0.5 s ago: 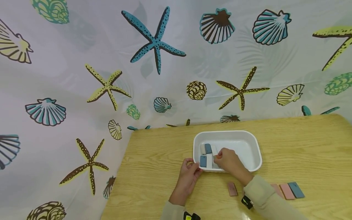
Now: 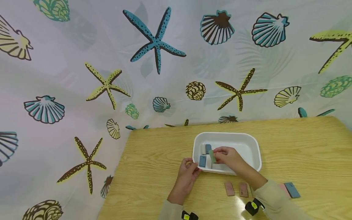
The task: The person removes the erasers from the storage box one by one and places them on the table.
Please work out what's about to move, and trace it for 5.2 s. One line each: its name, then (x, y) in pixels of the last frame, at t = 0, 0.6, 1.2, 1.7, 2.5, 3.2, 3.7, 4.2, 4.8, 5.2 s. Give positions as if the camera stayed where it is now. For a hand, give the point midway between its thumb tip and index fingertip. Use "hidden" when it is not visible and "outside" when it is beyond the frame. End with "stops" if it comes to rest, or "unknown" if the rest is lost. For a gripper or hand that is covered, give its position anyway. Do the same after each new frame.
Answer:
green and orange eraser: (212, 156) (222, 153) (227, 153) (228, 168) (221, 184) (218, 180) (217, 181) (216, 184) (217, 187) (217, 187)
right hand: (212, 151) (221, 150) (227, 150) (227, 163) (220, 178) (217, 178) (217, 179) (215, 182) (215, 159) (218, 151)

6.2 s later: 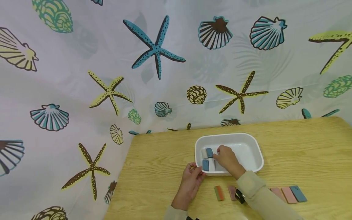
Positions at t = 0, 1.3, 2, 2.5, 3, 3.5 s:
white eraser: (215, 152) (214, 150) (209, 149) (213, 155) (220, 169) (230, 189)
right hand: (215, 152) (213, 152) (210, 146) (213, 151) (220, 164) (228, 181)

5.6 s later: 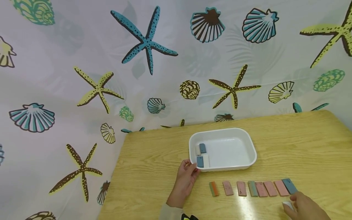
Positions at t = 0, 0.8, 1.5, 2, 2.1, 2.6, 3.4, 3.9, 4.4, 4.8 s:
long white eraser: (206, 161) (206, 161) (206, 161) (206, 161) (206, 161) (206, 158) (204, 155) stops
right hand: (280, 198) (238, 161) (216, 153) (211, 157) (210, 158) (208, 156) (205, 156) (204, 155) (204, 150) (203, 148)

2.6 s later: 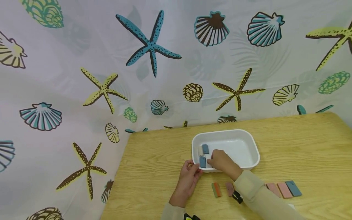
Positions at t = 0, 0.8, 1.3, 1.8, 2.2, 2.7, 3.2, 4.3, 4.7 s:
long white eraser: (208, 160) (206, 158) (205, 157) (207, 156) (207, 157) (209, 161) (225, 155) (256, 184) (262, 198)
right hand: (210, 159) (207, 159) (206, 157) (206, 153) (205, 150) (207, 154) (222, 150) (251, 177) (256, 187)

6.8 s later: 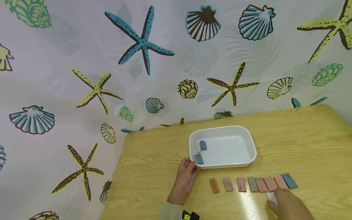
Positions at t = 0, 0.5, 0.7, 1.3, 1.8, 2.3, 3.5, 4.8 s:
long white eraser: (272, 199) (276, 212) stops
blue eraser: (199, 159) (199, 159) (199, 159) (199, 159) (199, 159) (199, 159) (197, 156) (203, 148)
right hand: (266, 196) (253, 183) (244, 174) (221, 154) (210, 158) (204, 158) (199, 156) (203, 147)

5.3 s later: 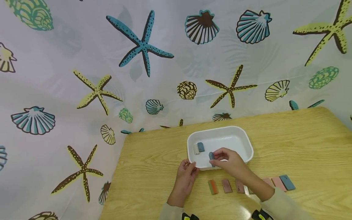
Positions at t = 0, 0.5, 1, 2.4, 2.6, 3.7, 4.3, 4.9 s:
blue eraser: (212, 158) (226, 169) hidden (256, 203) stops
right hand: (210, 156) (226, 166) unknown

